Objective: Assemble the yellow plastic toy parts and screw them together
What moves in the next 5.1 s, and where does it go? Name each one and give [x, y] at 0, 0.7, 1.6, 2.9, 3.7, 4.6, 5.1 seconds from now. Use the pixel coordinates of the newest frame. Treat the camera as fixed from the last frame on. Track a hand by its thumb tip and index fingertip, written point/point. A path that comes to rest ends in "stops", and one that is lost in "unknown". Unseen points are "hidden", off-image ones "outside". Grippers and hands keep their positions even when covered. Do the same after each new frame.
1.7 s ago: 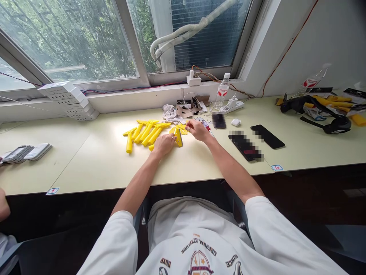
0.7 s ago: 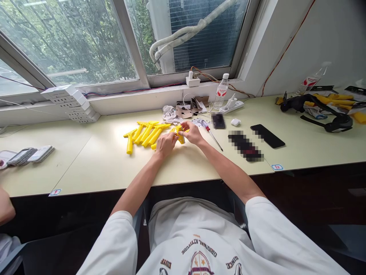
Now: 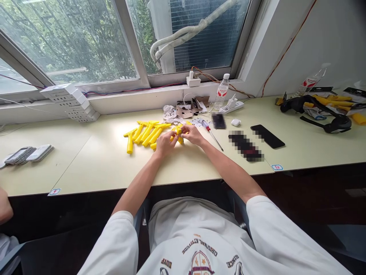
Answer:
small yellow plastic cover plate: [180, 134] [180, 137] [181, 138] [183, 141] [187, 148] stops
left hand: [178, 136]/[177, 134] [176, 137]/[176, 138] [178, 138]/[177, 139] [180, 140]/[179, 141] [185, 147]/[184, 147] stops
right hand: [179, 135]/[180, 133] [203, 124]/[200, 123] [197, 129]/[195, 128] [184, 133]/[186, 134] [188, 148]/[187, 147] stops

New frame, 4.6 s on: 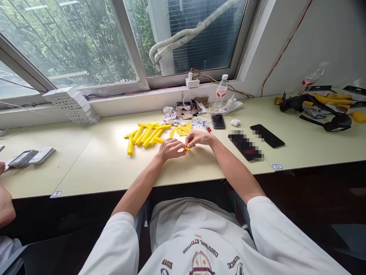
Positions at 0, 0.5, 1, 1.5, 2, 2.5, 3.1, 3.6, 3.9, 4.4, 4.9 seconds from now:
yellow plastic scraper-shaped handle: [172, 144] [172, 144] [173, 145] [173, 144] [173, 145] [175, 149] stops
screwdriver with red and clear handle: [209, 130] [209, 130] [209, 130] [209, 130] [211, 131] [207, 128] [202, 125] [200, 127] [200, 127] [198, 126] [198, 124]
right hand: [189, 149]/[187, 148] [189, 147]/[187, 146] [189, 149]/[188, 148] [190, 148]/[188, 146] [203, 130]/[209, 126] unknown

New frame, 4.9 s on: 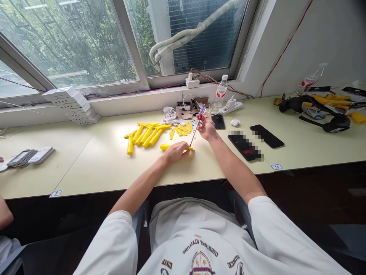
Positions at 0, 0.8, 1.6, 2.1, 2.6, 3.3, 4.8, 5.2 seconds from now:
yellow plastic scraper-shaped handle: [176, 148] [172, 138] stops

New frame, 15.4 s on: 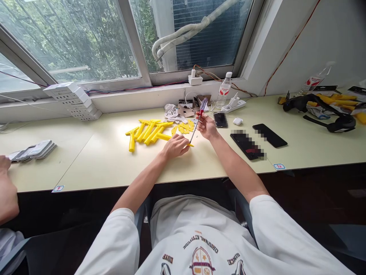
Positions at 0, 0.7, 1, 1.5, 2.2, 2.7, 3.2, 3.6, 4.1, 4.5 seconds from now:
yellow plastic scraper-shaped handle: [172, 139] [172, 141] [171, 140] [169, 131] [167, 129] [145, 123] [174, 125] [174, 111] [172, 115] [171, 116]
small yellow plastic cover plate: [191, 145] [189, 145] [189, 144] [180, 133] [172, 121] [149, 113] [184, 121] [182, 110] [180, 114] [180, 114]
screwdriver with red and clear handle: [198, 119] [199, 119] [198, 119] [210, 128] [209, 128] stops
left hand: [189, 146]/[188, 146] [188, 146]/[187, 147] [187, 145]/[187, 146] [173, 134]/[171, 130] [169, 131]/[169, 126] [147, 128]/[147, 118] [176, 129]/[179, 123] [171, 114]/[175, 110] [172, 114]/[173, 111] [167, 119]/[166, 116]
right hand: [201, 113]/[198, 113] [201, 113]/[199, 115] [201, 111]/[199, 115] [202, 120]/[207, 123] [205, 130]/[209, 129] stops

